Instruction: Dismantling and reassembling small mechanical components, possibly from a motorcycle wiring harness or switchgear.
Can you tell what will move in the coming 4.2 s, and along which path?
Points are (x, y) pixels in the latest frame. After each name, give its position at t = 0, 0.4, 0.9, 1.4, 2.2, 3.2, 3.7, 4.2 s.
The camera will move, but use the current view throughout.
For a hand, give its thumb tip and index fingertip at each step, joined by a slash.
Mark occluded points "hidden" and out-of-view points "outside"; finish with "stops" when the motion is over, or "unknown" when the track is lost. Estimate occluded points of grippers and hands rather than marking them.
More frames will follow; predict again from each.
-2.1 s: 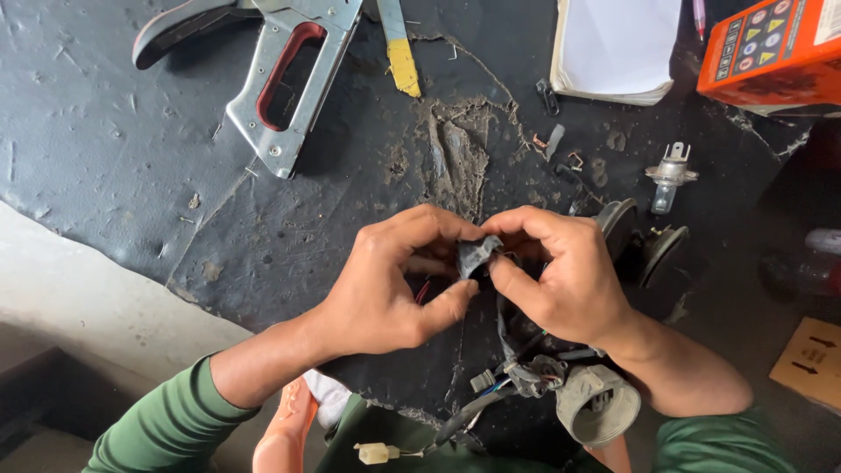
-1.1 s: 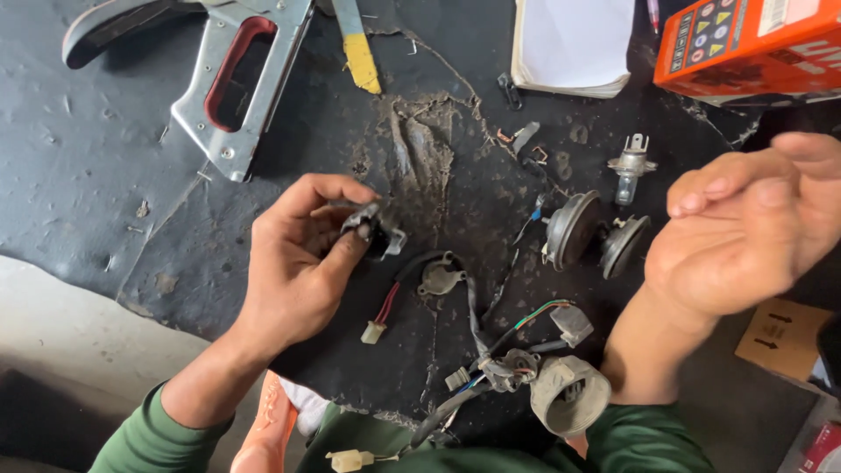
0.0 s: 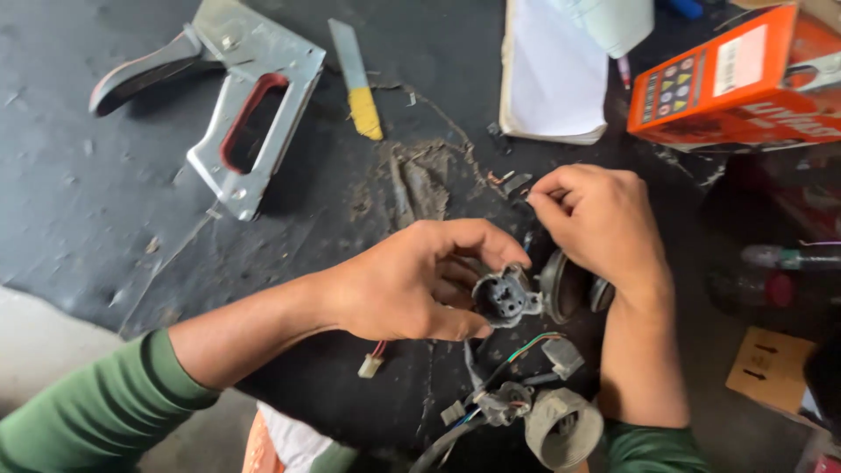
round metal switch housing: (503, 297) (503, 277) (492, 272) (477, 219) (496, 240) (485, 227) (487, 225) (484, 203)
small copper contact plate: (524, 194) (548, 193) hidden hidden hidden hidden hidden hidden
left hand: (482, 328)/(522, 255) (478, 300)/(526, 245) (462, 292)/(517, 262) (478, 260)/(502, 198) (486, 268)/(506, 215) (480, 254)/(490, 207) (478, 253)/(492, 204) (483, 237)/(491, 190)
right hand: (535, 193)/(541, 186) (555, 200)/(564, 195) (580, 207)/(580, 197) (537, 191)/(537, 175) (552, 222)/(571, 209) (494, 217)/(485, 209) (513, 219)/(497, 209) (550, 176)/(550, 162)

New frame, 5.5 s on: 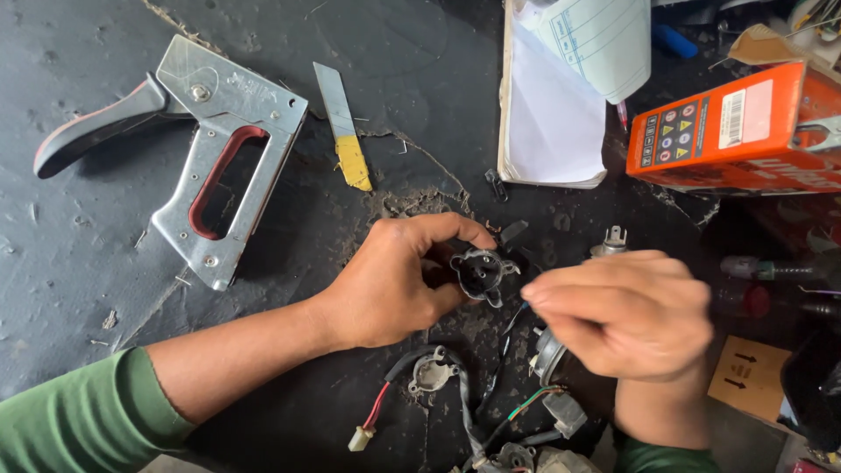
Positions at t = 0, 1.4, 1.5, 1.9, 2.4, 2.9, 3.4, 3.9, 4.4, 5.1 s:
small copper contact plate: hidden hidden hidden (589, 191) (588, 201) (574, 224) (559, 242) (553, 258) (505, 275) (473, 265)
left hand: (467, 291)/(491, 247) (467, 311)/(488, 268) (468, 309)/(492, 265) (481, 319)/(489, 264) (482, 320)/(491, 269) (481, 322)/(490, 268) (480, 321)/(490, 267) (478, 315)/(486, 259) (482, 310)/(489, 259) (469, 307)/(475, 256)
right hand: (536, 290)/(548, 282) (530, 283)/(514, 262) (603, 229)/(592, 202) (596, 194)/(600, 164) (588, 207)/(581, 180) (573, 228)/(579, 176) (544, 242)/(561, 225) (549, 258)/(546, 234) (509, 264)/(518, 255) (487, 262)/(487, 257)

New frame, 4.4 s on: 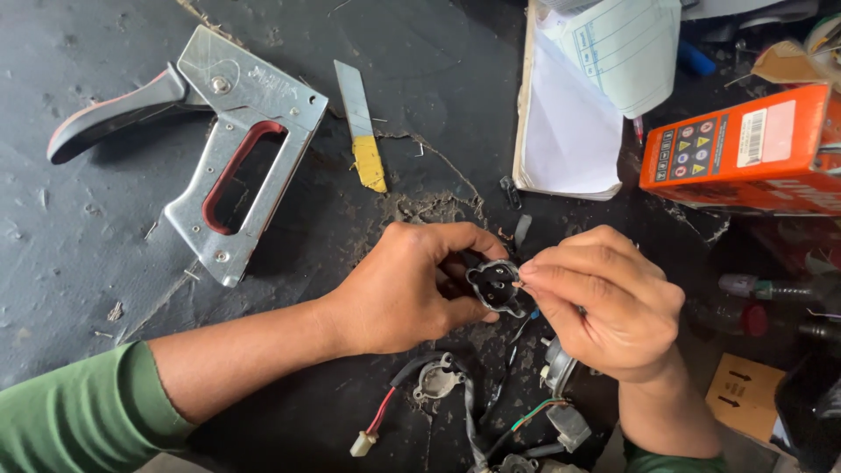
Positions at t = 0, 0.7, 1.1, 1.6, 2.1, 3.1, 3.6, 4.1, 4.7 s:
round metal switch housing: (497, 286) (489, 282) (487, 285) (487, 282) (497, 289) (484, 243) (482, 235) (480, 266) (475, 275)
small copper contact plate: (518, 282) (484, 270) (487, 271) (492, 273) (496, 274) (486, 229) (483, 220) hidden hidden
small copper contact plate: (505, 235) (505, 235) (505, 235) (505, 235) (505, 235) hidden hidden (485, 283) hidden
left hand: (491, 316)/(500, 265) (477, 313)/(486, 262) (476, 313)/(485, 263) (475, 310)/(483, 260) (484, 322)/(495, 273) (481, 280)/(487, 229) (477, 251)/(475, 207) (464, 282)/(480, 242) (451, 286)/(478, 249)
right hand: (521, 272)/(532, 263) (498, 269)/(499, 264) (493, 269)/(499, 269) (510, 274)/(493, 264) (528, 269)/(523, 265) (561, 231)/(565, 209) (522, 242)/(519, 230) (494, 285)/(503, 278) (491, 291)/(494, 278)

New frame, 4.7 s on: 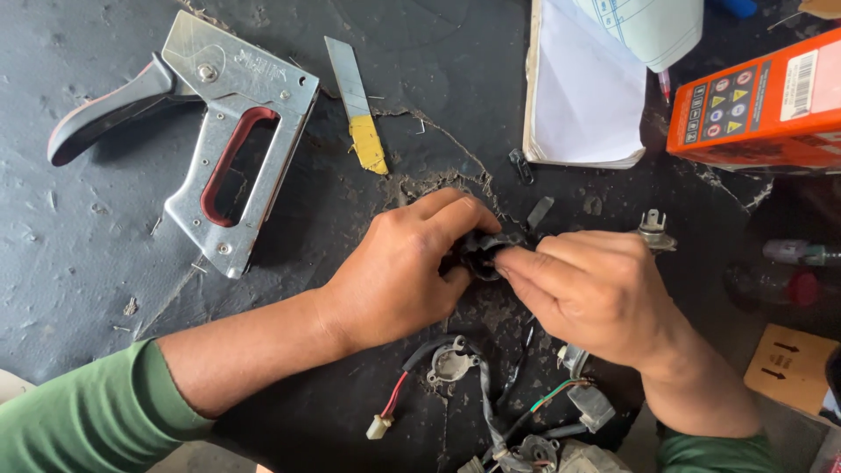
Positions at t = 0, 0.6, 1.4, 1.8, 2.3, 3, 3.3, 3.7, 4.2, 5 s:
round metal switch housing: (485, 255) (483, 249) (481, 250) (478, 246) (482, 247) (500, 258) (496, 253) (496, 261) (496, 261) (476, 218)
small copper contact plate: hidden hidden hidden hidden hidden (498, 270) (491, 261) hidden hidden (481, 228)
left hand: (460, 266)/(487, 227) (478, 270)/(495, 229) (465, 263)/(489, 229) (471, 257)/(485, 223) (466, 253)/(482, 216) (471, 289)/(509, 227) (484, 282)/(502, 218) (480, 289)/(493, 237) (484, 295)/(495, 246) (486, 252)/(476, 187)
right hand: (503, 270)/(504, 257) (510, 270)/(501, 259) (507, 287)/(503, 274) (508, 291)/(501, 282) (522, 262)/(523, 250) (522, 257)/(529, 211) (533, 291)/(542, 261) (500, 303)/(506, 275) (500, 301)/(509, 275) (618, 244)/(609, 237)

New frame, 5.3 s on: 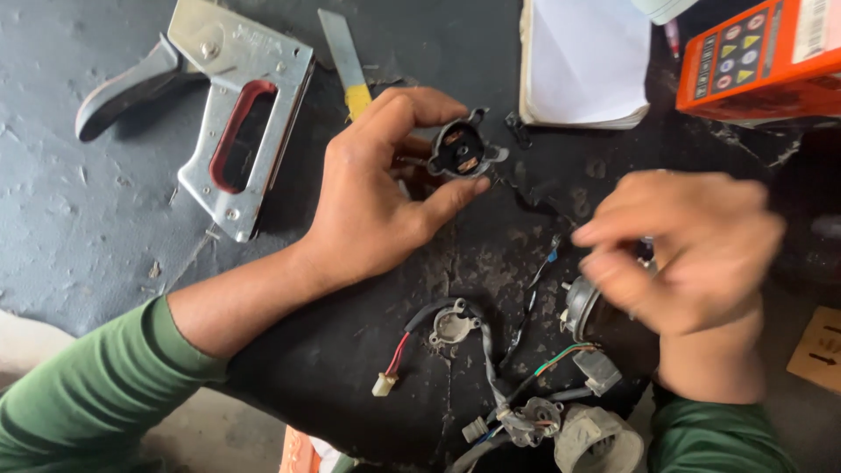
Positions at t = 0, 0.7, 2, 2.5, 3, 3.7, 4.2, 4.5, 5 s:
round metal switch housing: (461, 150) (461, 137) (482, 162) (483, 177) (475, 150) (491, 183) (489, 203) (493, 207) (494, 214)
grey metal switch cover: hidden (484, 314) (630, 220) (658, 203) (682, 174) (637, 175) (584, 206) (570, 222) (597, 193)
small copper contact plate: (453, 137) (450, 125) (477, 142) (479, 158) (468, 133) (489, 165) hidden hidden hidden
small copper contact plate: (468, 166) (467, 154) (487, 177) (484, 196) (480, 169) (493, 199) (497, 214) (500, 219) (498, 224)
left hand: (476, 183)/(455, 118) (482, 176)/(461, 108) (489, 198)/(482, 115) (489, 222)/(495, 136) (485, 197)/(480, 112) (492, 225)/(496, 136) (507, 244)/(461, 170) (503, 244)/(469, 175) (500, 250)/(476, 184)
right hand: (602, 248)/(598, 224) (506, 332)/(496, 286) (681, 257)/(601, 194) (648, 243)/(676, 173) (754, 177)/(712, 177) (628, 211)/(644, 144) (587, 238)/(619, 145) (586, 235)/(599, 203) (600, 229)/(607, 150)

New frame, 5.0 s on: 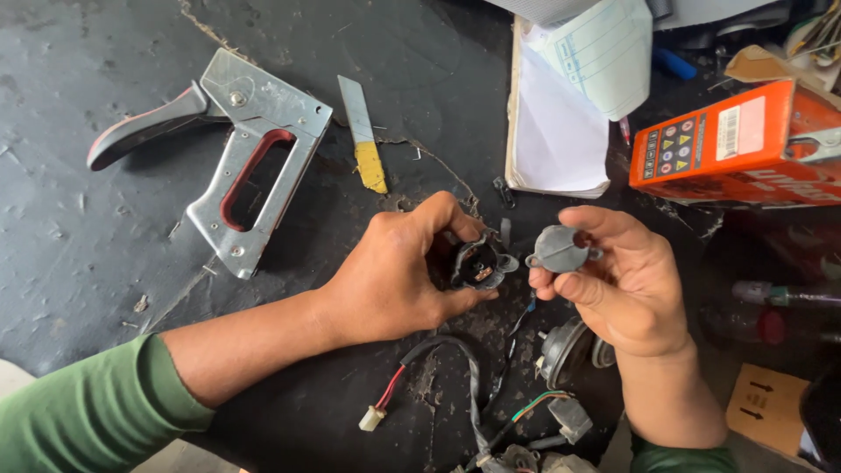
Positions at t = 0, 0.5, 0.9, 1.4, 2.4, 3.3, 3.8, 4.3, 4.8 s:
round metal switch housing: (478, 264) (479, 267) (481, 269) (484, 273) (482, 277) (484, 274) (479, 273) (484, 276) (482, 290)
grey metal switch cover: (560, 250) (580, 244) (563, 237) (554, 242) (494, 279) (491, 275) (481, 274) (485, 280) (484, 295)
left hand: (483, 296)/(464, 239) (485, 298)/(465, 243) (487, 299)/(466, 244) (484, 304)/(468, 245) (484, 315)/(488, 253) (478, 280)/(493, 260) (485, 288)/(487, 263) (480, 288)/(491, 259) (471, 283)/(490, 268)
right hand: (564, 280)/(566, 216) (613, 235)/(557, 244) (591, 220)/(550, 235) (593, 249)/(546, 227) (511, 304)/(515, 269) (504, 305)/(505, 263) (496, 306)/(494, 273) (510, 304)/(504, 260) (512, 307)/(512, 270)

